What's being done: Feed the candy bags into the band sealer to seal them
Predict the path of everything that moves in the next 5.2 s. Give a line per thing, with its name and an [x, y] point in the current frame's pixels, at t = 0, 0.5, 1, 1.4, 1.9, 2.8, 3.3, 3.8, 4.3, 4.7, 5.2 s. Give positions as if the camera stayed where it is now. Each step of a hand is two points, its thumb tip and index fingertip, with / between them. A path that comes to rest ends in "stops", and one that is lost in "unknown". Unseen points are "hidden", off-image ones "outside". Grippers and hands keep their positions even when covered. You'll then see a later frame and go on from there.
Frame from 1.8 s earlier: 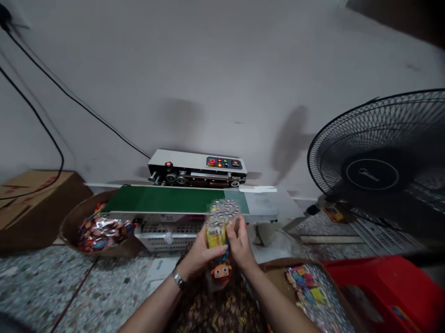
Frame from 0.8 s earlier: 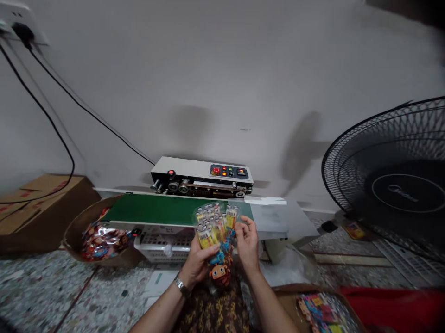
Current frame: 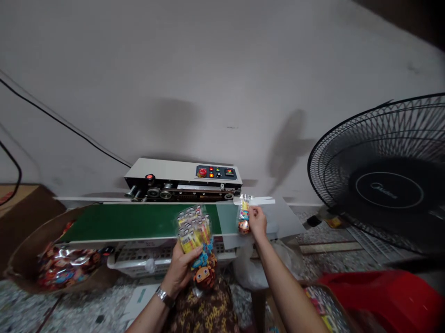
bunch of mostly yellow candy bags: [198, 246] [199, 246] [201, 248] [200, 247] [196, 246] [199, 243] [208, 235] [202, 238] [203, 237] [200, 238] [203, 242]
yellow cartoon candy bag: [244, 215] [227, 212] [176, 215] [176, 215] hidden hidden hidden hidden hidden hidden hidden
yellow cartoon candy bag: hidden hidden hidden [214, 228] [239, 215] [190, 205] [190, 205] hidden hidden hidden hidden
orange cartoon candy bag: hidden hidden hidden hidden hidden [217, 229] [228, 211] [238, 212] [200, 204] stops
orange cartoon candy bag: hidden hidden hidden hidden hidden hidden hidden hidden [210, 224] [240, 214] [220, 214]
left hand: [203, 248]/[197, 235] [203, 248]/[196, 235] [205, 246]/[198, 232] [205, 247]/[199, 232] [202, 247]/[196, 235] [202, 243]/[196, 230] [217, 237]/[208, 225] [209, 241]/[201, 229] [210, 237]/[201, 225] [208, 240]/[199, 227] [210, 243]/[203, 230]
right hand: [249, 208]/[249, 210] [233, 206]/[233, 203] [226, 217]/[224, 217] [224, 218]/[222, 219] [246, 208]/[244, 209] [223, 219]/[221, 221] [238, 207]/[236, 207] [245, 202]/[243, 204] [218, 217]/[216, 218] [244, 203]/[244, 205] [226, 204]/[225, 201]

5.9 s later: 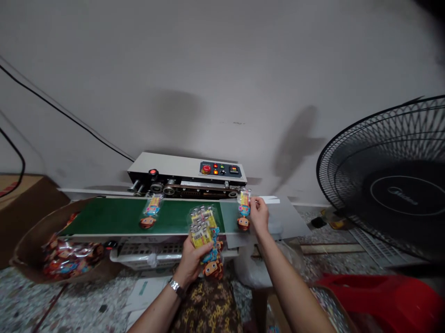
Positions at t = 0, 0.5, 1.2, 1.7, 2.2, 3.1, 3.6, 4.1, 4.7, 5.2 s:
bunch of mostly yellow candy bags: [207, 242] [206, 240] [204, 242] [207, 244] [208, 246] [208, 245] [206, 245] [206, 244] [209, 249] [215, 252]
yellow cartoon candy bag: [243, 210] [231, 213] [161, 212] [161, 212] hidden hidden hidden hidden hidden hidden
yellow cartoon candy bag: hidden hidden [245, 213] [226, 213] [175, 213] hidden hidden hidden hidden hidden
yellow cartoon candy bag: hidden hidden hidden hidden [220, 216] [223, 213] [172, 213] [172, 213] hidden hidden
yellow cartoon candy bag: hidden hidden hidden hidden hidden hidden [236, 219] [240, 212] [191, 210] [191, 210]
yellow cartoon candy bag: hidden hidden hidden hidden hidden hidden hidden hidden [213, 225] [228, 215]
right hand: [252, 200]/[250, 202] [237, 200]/[237, 199] [253, 203]/[252, 205] [234, 201]/[233, 198] [231, 208]/[228, 209] [230, 205]/[228, 203] [245, 205]/[243, 206] [244, 198]/[243, 200] [220, 220]/[217, 221] [239, 210]/[236, 206]

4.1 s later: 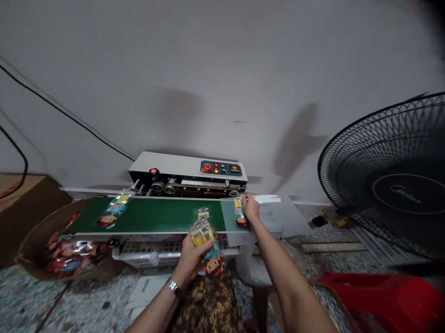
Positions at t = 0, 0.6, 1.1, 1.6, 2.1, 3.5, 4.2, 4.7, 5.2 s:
bunch of mostly yellow candy bags: [207, 242] [210, 247] [216, 250] [211, 247] [210, 242] [206, 241] [210, 242] [210, 250] [209, 246]
yellow cartoon candy bag: [241, 211] [192, 208] [192, 208] hidden hidden hidden hidden hidden hidden
yellow cartoon candy bag: hidden [214, 224] [229, 214] [222, 210] [215, 206] hidden hidden hidden hidden
yellow cartoon candy bag: hidden hidden hidden hidden hidden [230, 217] [223, 211] [173, 211] [173, 211]
yellow cartoon candy bag: hidden hidden hidden hidden hidden hidden hidden [244, 213] [228, 211]
left hand: [213, 241]/[208, 231] [214, 241]/[211, 228] [219, 240]/[216, 228] [214, 240]/[211, 229] [212, 237]/[209, 225] [211, 235]/[205, 227] [215, 238]/[210, 228] [213, 239]/[209, 225] [211, 234]/[205, 222]
right hand: [245, 197]/[243, 198] [220, 219]/[218, 220] [240, 208]/[236, 205] unknown

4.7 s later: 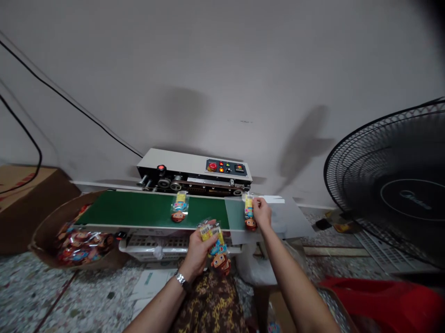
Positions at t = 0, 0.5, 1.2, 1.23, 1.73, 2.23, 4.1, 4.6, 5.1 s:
yellow cartoon candy bag: [249, 212] [233, 209] [164, 205] [164, 205] [164, 205] hidden hidden hidden hidden
yellow cartoon candy bag: hidden hidden [251, 210] [251, 210] [224, 208] [177, 206] hidden hidden hidden
yellow cartoon candy bag: hidden hidden [213, 243] [213, 243] [215, 238] [251, 210] hidden hidden hidden
left hand: [219, 235]/[214, 222] [216, 230]/[210, 219] [217, 232]/[211, 224] [217, 233]/[212, 224] [211, 222]/[213, 218] [212, 229]/[211, 220] unknown
right hand: [253, 200]/[252, 201] [237, 202]/[237, 195] [255, 199]/[254, 201] [254, 199]/[254, 201] [225, 216]/[224, 207] [252, 204]/[256, 199] [324, 293]/[337, 293] [318, 294]/[326, 288] [312, 292]/[318, 289]

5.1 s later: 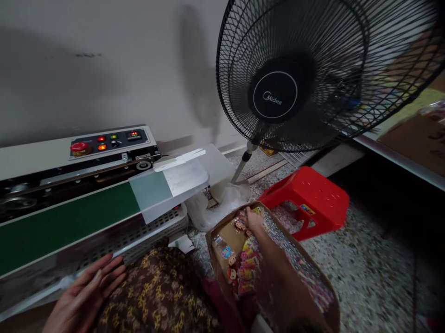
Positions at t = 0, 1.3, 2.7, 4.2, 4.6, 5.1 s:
bunch of pink and yellow candy bags: [243, 222] [92, 279] [76, 271] [64, 267] [72, 264] [69, 264]
right hand: [244, 217]/[248, 212] [104, 220]/[112, 208] [98, 224]/[102, 220] [105, 197]/[110, 194] [88, 215]/[94, 210] [89, 215]/[96, 208]

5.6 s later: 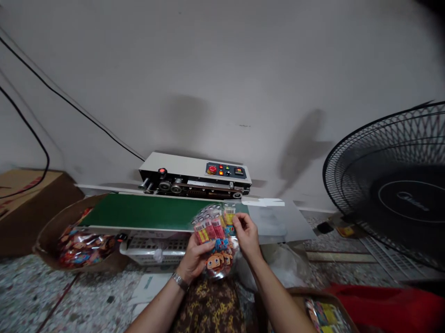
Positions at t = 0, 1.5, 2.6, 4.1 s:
yellow cartoon candy bag: [229, 225] [164, 208] hidden hidden
yellow cartoon candy bag: hidden [236, 220] [189, 208] hidden
right hand: [237, 217]/[235, 216] [248, 207]/[245, 208] [227, 218]/[225, 222] [224, 215]/[222, 215]

